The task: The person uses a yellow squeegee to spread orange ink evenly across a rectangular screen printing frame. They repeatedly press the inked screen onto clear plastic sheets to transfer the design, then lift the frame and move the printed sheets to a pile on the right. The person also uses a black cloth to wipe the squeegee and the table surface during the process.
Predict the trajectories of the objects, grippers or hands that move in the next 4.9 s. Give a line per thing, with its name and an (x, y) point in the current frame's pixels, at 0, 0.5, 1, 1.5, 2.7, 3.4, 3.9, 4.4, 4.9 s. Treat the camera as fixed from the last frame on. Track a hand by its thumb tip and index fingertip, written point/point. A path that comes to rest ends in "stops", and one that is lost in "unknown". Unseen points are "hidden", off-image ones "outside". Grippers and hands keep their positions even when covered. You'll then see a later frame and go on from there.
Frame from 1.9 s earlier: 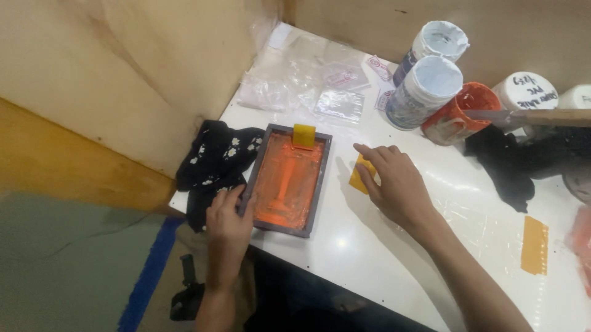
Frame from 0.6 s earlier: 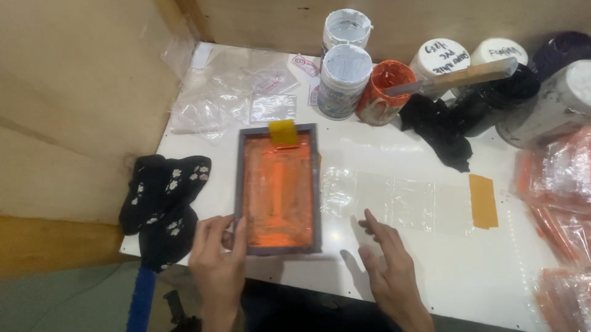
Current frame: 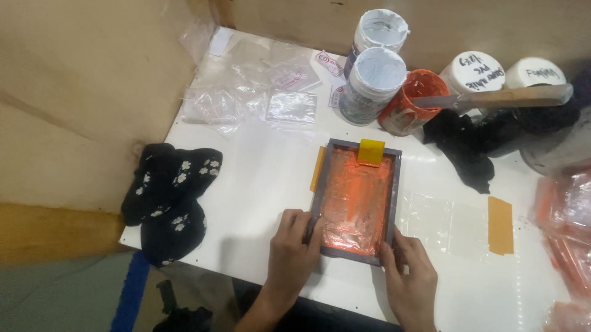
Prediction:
screen printing frame with orange ink: (356, 202) (353, 197) (351, 199) (346, 198) (345, 198) (347, 199) (346, 198) (347, 196) (351, 202)
yellow squeegee: (371, 152) (371, 152) (371, 152) (363, 167) (344, 182) (356, 174) (352, 224) (349, 229) (371, 165)
left hand: (320, 222)/(314, 222) (320, 219)/(312, 217) (360, 258)/(317, 189) (357, 255)/(314, 189) (355, 254)/(314, 189) (356, 255)/(314, 190) (355, 254)/(314, 190) (355, 255)/(314, 190) (322, 213)/(312, 195)
right hand: (385, 248)/(393, 227) (382, 242)/(389, 220) (380, 168)/(383, 139) (371, 175)/(372, 163) (353, 189)/(343, 179) (366, 184)/(357, 174) (365, 228)/(350, 212) (356, 250)/(349, 224) (380, 174)/(371, 153)

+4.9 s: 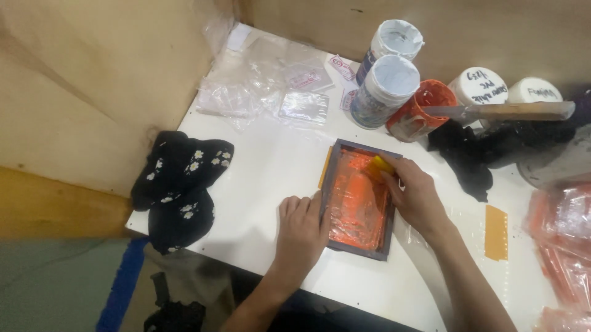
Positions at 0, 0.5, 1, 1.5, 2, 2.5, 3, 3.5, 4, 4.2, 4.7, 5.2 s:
screen printing frame with orange ink: (359, 199) (354, 195) (298, 184) (328, 202) (388, 211) (385, 208) (389, 206) (385, 207) stops
yellow squeegee: (379, 166) (410, 168) (410, 168) (410, 168) (410, 168) (410, 168) (404, 166) (399, 181) (376, 201) (372, 238) (375, 216) (381, 187)
left hand: (330, 208)/(321, 191) (322, 205)/(315, 191) (264, 205)/(259, 189) (294, 223)/(290, 202) (359, 224)/(353, 203) (357, 221)/(350, 202) (397, 267)/(361, 193) (393, 269)/(356, 192) stops
right hand: (386, 174)/(380, 154) (423, 185)/(416, 175) (429, 182)/(420, 175) (420, 239)/(415, 220) (414, 250)/(422, 227) (409, 247)/(418, 223) (412, 179)/(415, 152) (411, 187)/(414, 178) (393, 227)/(382, 204) (391, 262)/(379, 236) (389, 249)/(384, 216) (400, 211)/(390, 191)

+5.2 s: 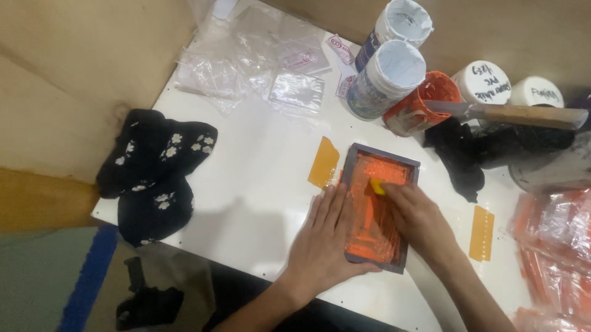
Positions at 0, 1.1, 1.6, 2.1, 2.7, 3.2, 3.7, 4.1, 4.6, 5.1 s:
screen printing frame with orange ink: (378, 207) (381, 209) (321, 180) (375, 222) (444, 261) (404, 222) (398, 212) (402, 213) (405, 215) (400, 213)
yellow squeegee: (377, 186) (453, 173) (453, 173) (453, 173) (453, 173) (453, 173) (453, 173) (453, 173) (434, 174) (406, 192)
left hand: (380, 271)/(349, 193) (347, 226)/(331, 229) (290, 209)/(273, 222) (340, 246)/(324, 253) (324, 227)/(325, 212) (331, 230)/(329, 205) (370, 267)/(367, 234) (374, 268)/(361, 230) (412, 271)/(380, 202) (409, 270)/(374, 202)
right hand: (392, 210)/(384, 188) (440, 208)/(430, 200) (445, 211)/(431, 204) (403, 267)/(412, 240) (471, 304)/(465, 294) (433, 261)/(437, 248) (423, 247)/(428, 239) (435, 249)/(451, 232) (419, 176)/(421, 165) (409, 207)/(402, 189)

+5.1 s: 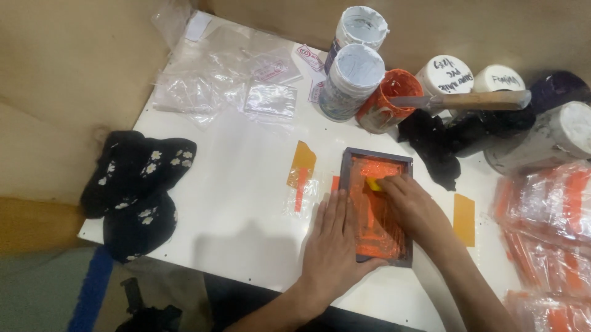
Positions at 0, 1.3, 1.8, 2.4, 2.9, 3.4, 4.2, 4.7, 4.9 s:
screen printing frame with orange ink: (375, 207) (373, 207) (374, 206) (373, 206) (376, 207) (375, 208) (436, 237) (404, 220) (404, 218)
yellow squeegee: (373, 184) (380, 219) (370, 186) (375, 170) (451, 174) stops
left hand: (390, 262)/(349, 198) (390, 265)/(348, 199) (389, 263)/(348, 198) (389, 264)/(348, 198) (377, 249)/(343, 194) (288, 214)/(290, 192) (307, 224)/(298, 194) (374, 277)/(369, 243) (372, 269)/(369, 238)
right hand: (387, 201)/(378, 184) (389, 250)/(385, 218) (388, 199)/(379, 184) (392, 178)/(389, 172) (404, 186)/(418, 162) (405, 222)/(413, 204) (465, 256)/(472, 236) (431, 234)/(437, 215) (428, 232)/(437, 212)

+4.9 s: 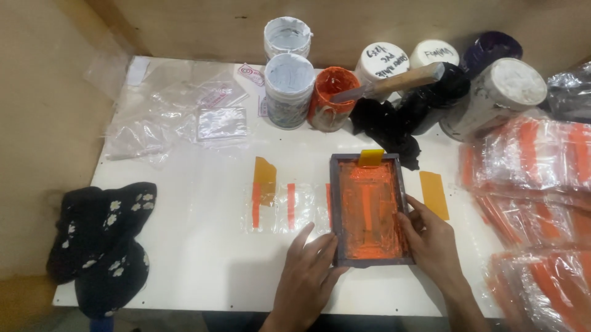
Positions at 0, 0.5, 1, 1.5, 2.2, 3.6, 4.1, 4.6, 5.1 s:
yellow squeegee: (371, 158) (371, 158) (364, 173) (354, 192) (358, 203) (365, 224) (375, 167) (204, 172) (204, 172)
left hand: (346, 269)/(336, 238) (367, 266)/(345, 220) (387, 264)/(342, 211) (386, 266)/(342, 211) (386, 265)/(342, 211) (386, 267)/(344, 214) (375, 318)/(384, 296) unknown
right hand: (400, 218)/(406, 196) (397, 199)/(408, 171) (380, 171)/(375, 164) (380, 209)/(369, 189) (379, 225)/(370, 201) (382, 240)/(371, 215) (383, 167)/(379, 144) (405, 158)/(407, 143) (417, 191)/(419, 175)

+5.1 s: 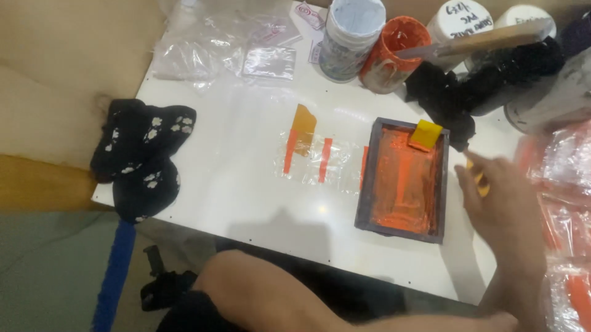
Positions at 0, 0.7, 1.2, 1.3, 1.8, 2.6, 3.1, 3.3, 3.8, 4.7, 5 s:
screen printing frame with orange ink: (404, 180) (421, 188) (398, 196) (342, 187) (223, 162) stops
clear plastic sheet: (349, 166) (348, 168) (326, 166) (326, 166) (326, 166) (345, 168) (411, 194) (484, 231) outside outside outside
plain black cloth: (440, 101) (440, 101) (440, 101) (440, 101) (440, 101) (440, 101) (440, 101) (440, 101) (440, 101) (433, 94) (420, 113)
left hand: outside (345, 199)/(340, 183) (324, 225)/(323, 200) (295, 226)/(289, 202) (176, 190)/(169, 180) (282, 144)/(282, 143) (341, 171)/(342, 136) (435, 196)/(444, 153) outside (417, 277)/(419, 262) (324, 254)/(333, 247)
right hand: (459, 170)/(464, 155) (454, 227)/(458, 215) (428, 237)/(436, 226) (378, 225)/(387, 211) (262, 204)/(278, 173) (424, 180)/(423, 174) (529, 242)/(552, 221) outside outside (449, 129)/(443, 104) (394, 135)/(388, 119)

